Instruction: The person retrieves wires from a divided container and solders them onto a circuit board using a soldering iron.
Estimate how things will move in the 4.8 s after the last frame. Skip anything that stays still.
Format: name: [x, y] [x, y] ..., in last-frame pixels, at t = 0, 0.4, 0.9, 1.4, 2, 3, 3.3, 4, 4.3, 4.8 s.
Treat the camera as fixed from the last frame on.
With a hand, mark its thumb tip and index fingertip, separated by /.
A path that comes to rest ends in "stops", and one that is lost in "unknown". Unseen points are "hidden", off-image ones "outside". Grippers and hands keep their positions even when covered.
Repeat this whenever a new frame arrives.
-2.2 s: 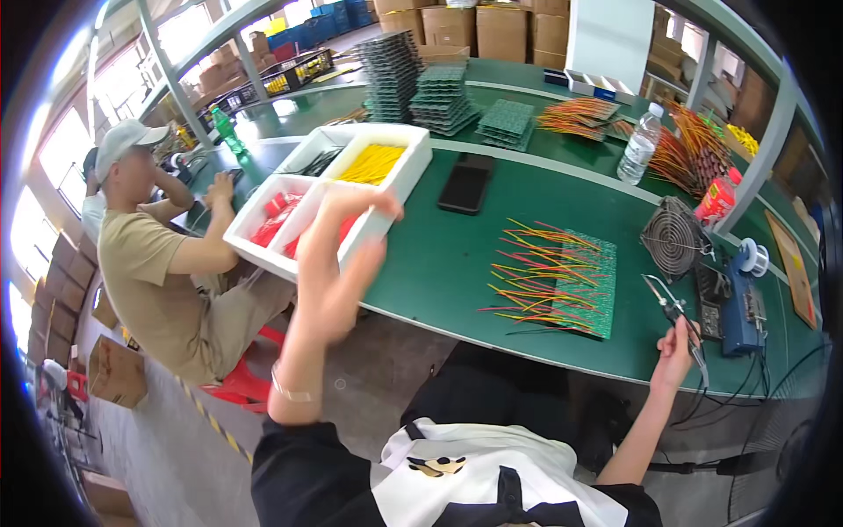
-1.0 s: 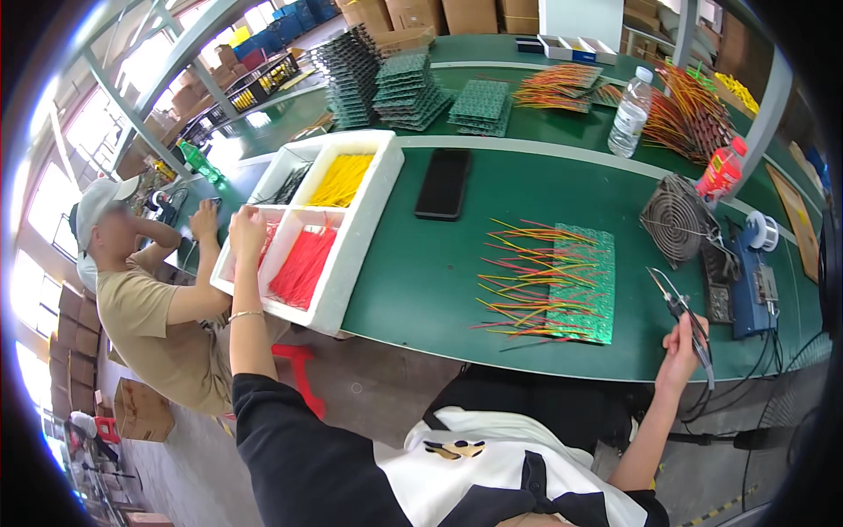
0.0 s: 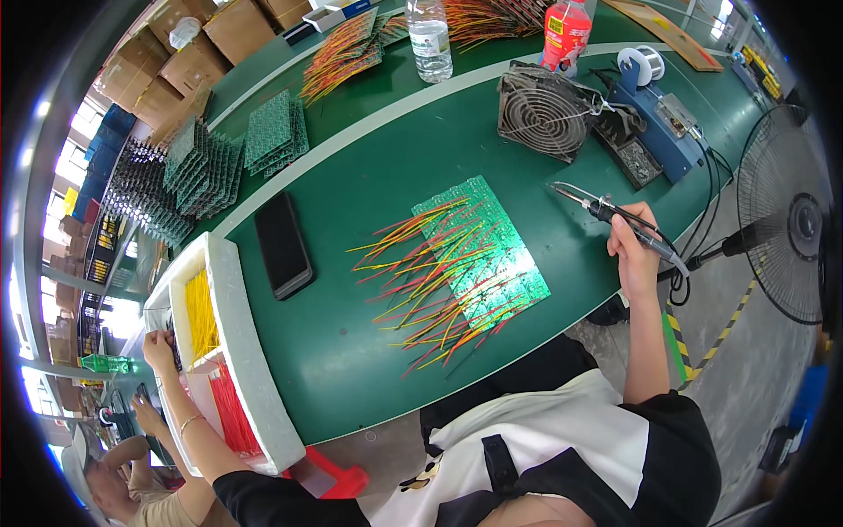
soldering iron: [614, 215] [606, 204] [615, 198] [614, 195] [613, 195] [603, 167] [565, 153] [560, 173] stops
small bunch of black wires: [170, 332] [156, 337] [133, 374] [130, 376] [115, 367] [361, 227] [430, 199] [445, 211] stops
left hand: [160, 330]/[162, 333] [152, 330]/[154, 332] [153, 330]/[155, 328] [148, 328]/[149, 325] [137, 311]/[140, 307] [302, 305]/[318, 302] [448, 198]/[443, 198] [453, 210]/[450, 205] stops
right hand: [617, 218]/[618, 218] [615, 206]/[616, 207] [628, 200]/[625, 206] [630, 195]/[626, 200] [627, 197]/[623, 201] [611, 172]/[610, 172] [559, 151]/[561, 157] [564, 167]/[566, 166] [562, 172]/[566, 172] [562, 172]/[564, 174]

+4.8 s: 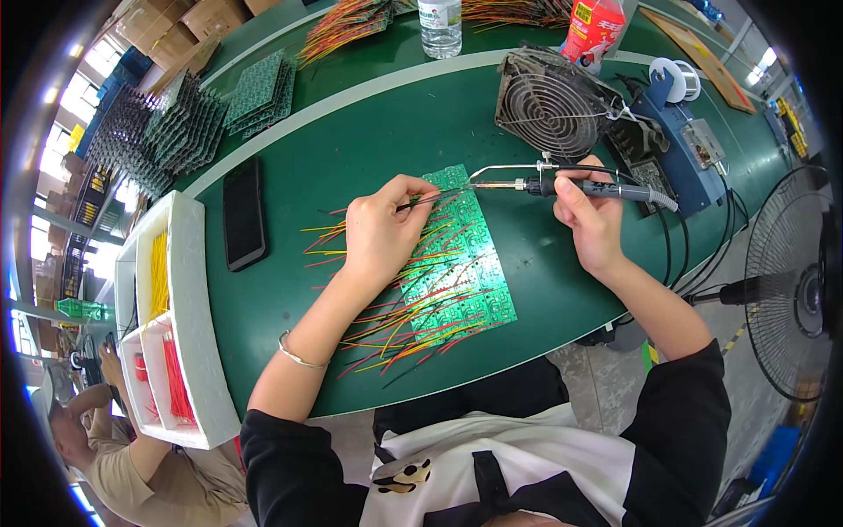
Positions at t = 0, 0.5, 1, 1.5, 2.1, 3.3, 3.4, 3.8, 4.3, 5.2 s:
soldering iron: [553, 186] [551, 188] [559, 181] [592, 189] [602, 219] [563, 242] [563, 243] [561, 243] [563, 243] [608, 242]
small bunch of black wires: [421, 202] [422, 202] [423, 199] [375, 154] [407, 212] [432, 236] [432, 236] [432, 236] [434, 236] [409, 224]
left hand: [426, 197]/[423, 192] [428, 201]/[425, 196] [428, 199]/[425, 194] [386, 157]/[372, 160] [419, 214]/[410, 217] [439, 243]/[428, 243] [439, 242]/[428, 243] [432, 243]/[426, 240] [436, 241]/[428, 242] [411, 229]/[405, 234]
right hand: [560, 180]/[563, 182] [555, 184]/[558, 186] [565, 176]/[567, 175] [600, 182]/[599, 182] [609, 213]/[605, 211] [570, 241]/[574, 239] [570, 241]/[573, 240] [566, 243]/[571, 241] [571, 243]/[575, 241] [617, 240]/[613, 240]

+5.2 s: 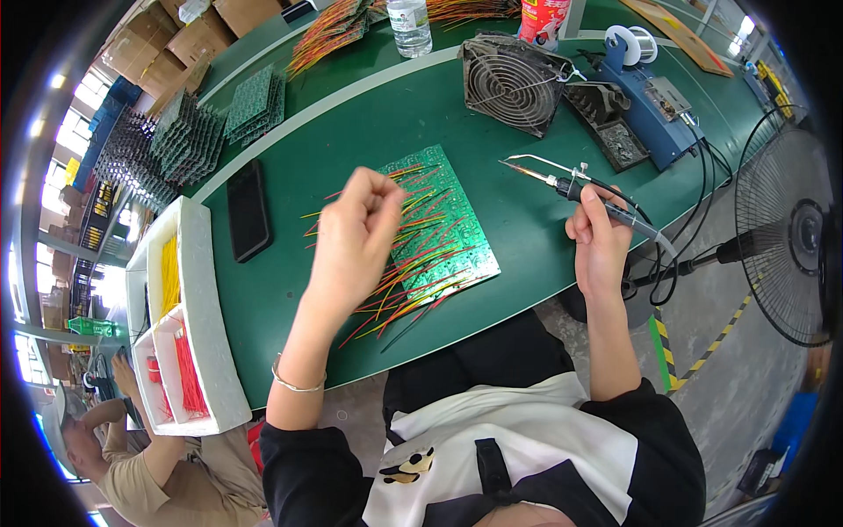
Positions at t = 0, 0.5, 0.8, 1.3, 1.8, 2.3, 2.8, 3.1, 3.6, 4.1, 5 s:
soldering iron: [580, 194] [559, 220] [552, 224] [550, 224] [548, 225] [547, 225] [548, 225] [575, 212] [591, 201] [584, 199] [536, 214]
green circuit board with wires attached: [436, 224] [436, 224] [436, 224] [436, 224] [436, 224] [436, 224] [436, 224] [436, 224] [436, 224] [412, 190] [411, 192]
small bunch of black wires: [391, 192] [432, 226] [426, 231] [424, 231] [422, 230] [421, 229] [421, 227] [424, 225] [428, 227] [432, 230] [432, 221]
left hand: [393, 196]/[389, 202] [436, 228]/[426, 231] [428, 231]/[420, 233] [427, 236]/[418, 238] [426, 230]/[412, 240] [424, 233]/[413, 239] [425, 230]/[412, 240] [426, 230]/[413, 238] [435, 252]/[408, 256] [446, 246]/[423, 227] [423, 222]/[415, 220]
right hand: [588, 191]/[585, 192] [566, 214]/[570, 216] [560, 218]/[563, 222] [558, 218]/[562, 222] [555, 219]/[559, 222] [553, 220]/[559, 223] [554, 225]/[560, 224] [583, 208]/[584, 209] [598, 200]/[596, 200] [591, 199]/[593, 197] [540, 212]/[547, 210]

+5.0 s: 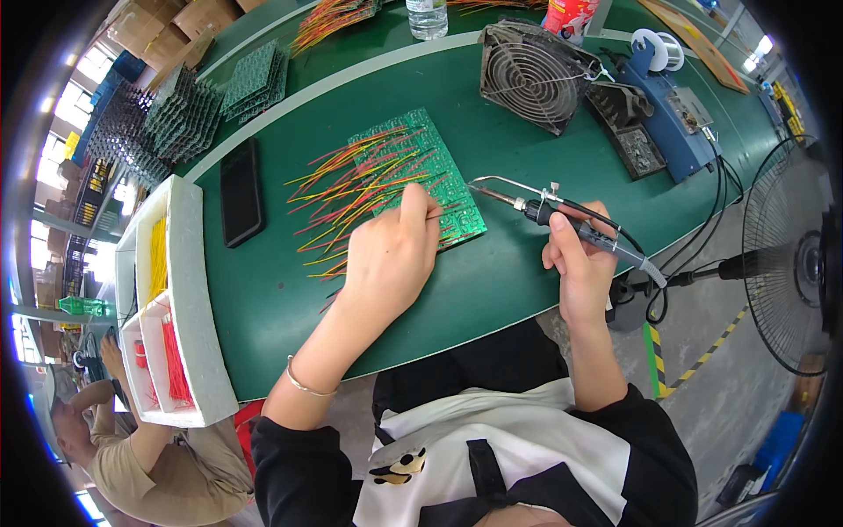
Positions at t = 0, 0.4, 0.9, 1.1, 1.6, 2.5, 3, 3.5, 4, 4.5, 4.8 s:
soldering iron: [551, 217] [549, 220] [548, 224] [548, 225] [566, 218] [590, 206] [580, 234] [565, 261] stops
small bunch of black wires: [439, 216] [440, 224] [438, 224] [439, 224] [439, 225] [440, 244] [442, 248] stops
left hand: [429, 216]/[421, 214] [430, 222]/[422, 220] [426, 225]/[420, 222] [430, 224]/[421, 222] [429, 225]/[424, 223] [433, 241]/[418, 234] [437, 249]/[412, 252] [426, 259]/[416, 261] [423, 265]/[423, 261] [420, 266]/[422, 262] [430, 260]/[419, 263]
right hand: [555, 217]/[563, 214] [555, 223]/[562, 217] [553, 225]/[561, 221] [552, 226]/[560, 223] [577, 217]/[580, 214] [601, 207]/[601, 204] [589, 237]/[593, 230] [567, 261]/[579, 256] stops

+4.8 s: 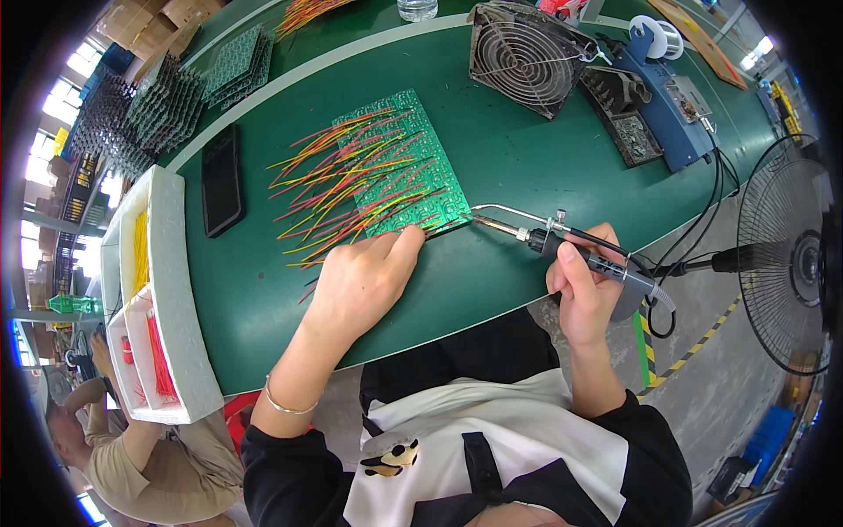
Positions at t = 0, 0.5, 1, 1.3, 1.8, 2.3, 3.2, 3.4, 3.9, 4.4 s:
soldering iron: [558, 248] [541, 189] [541, 207] [537, 209] [553, 204] [546, 207] [541, 229] stops
small bunch of black wires: [431, 233] [425, 238] [423, 239] [423, 241] [424, 241] [423, 245] [385, 270] stops
left hand: [413, 247]/[402, 250] [420, 250]/[410, 232] [407, 249]/[404, 229] [402, 251]/[403, 231] [401, 250]/[403, 231] [400, 251]/[399, 240] [369, 277]/[373, 255] [366, 277]/[371, 256] stops
right hand: [562, 249]/[570, 243] [549, 194]/[559, 190] [556, 199]/[563, 206] [553, 201]/[561, 210] [570, 197]/[572, 204] [565, 194]/[569, 210] [553, 215]/[570, 224] [551, 216]/[569, 225] [552, 222]/[566, 224] [549, 219]/[558, 218]

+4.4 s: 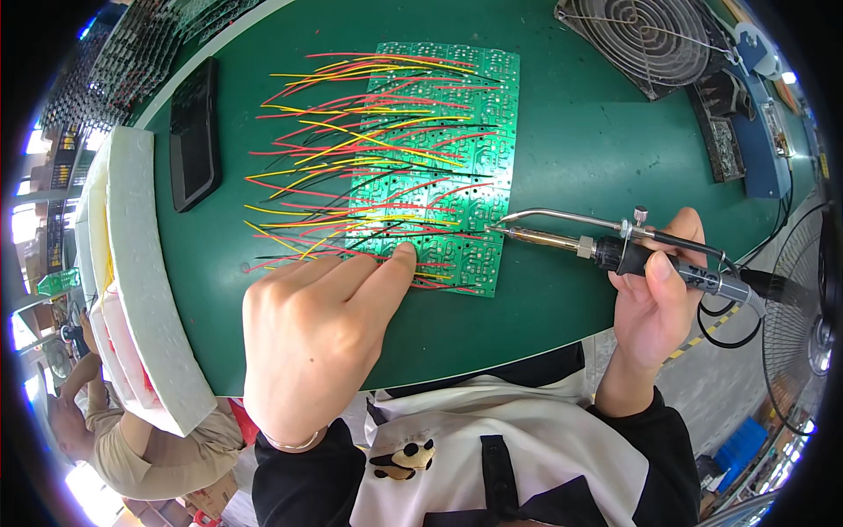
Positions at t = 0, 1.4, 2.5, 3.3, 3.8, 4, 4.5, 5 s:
soldering iron: [630, 258] [688, 208] [754, 243] [699, 257] [693, 253] [694, 249] [706, 249] [704, 249]
left hand: [382, 289]/[391, 262] [427, 288]/[431, 262] [167, 428]/[152, 429] [105, 249]/[101, 245] [102, 238]/[102, 235] [102, 216]/[103, 213] [121, 205]/[121, 209] [111, 202]/[110, 194]
right hand: [656, 257]/[657, 248] [705, 231]/[703, 217] [751, 261]/[746, 247] [702, 280]/[706, 260] [695, 274]/[697, 252] [700, 271]/[699, 250] [714, 269]/[707, 252] [716, 271]/[707, 257]

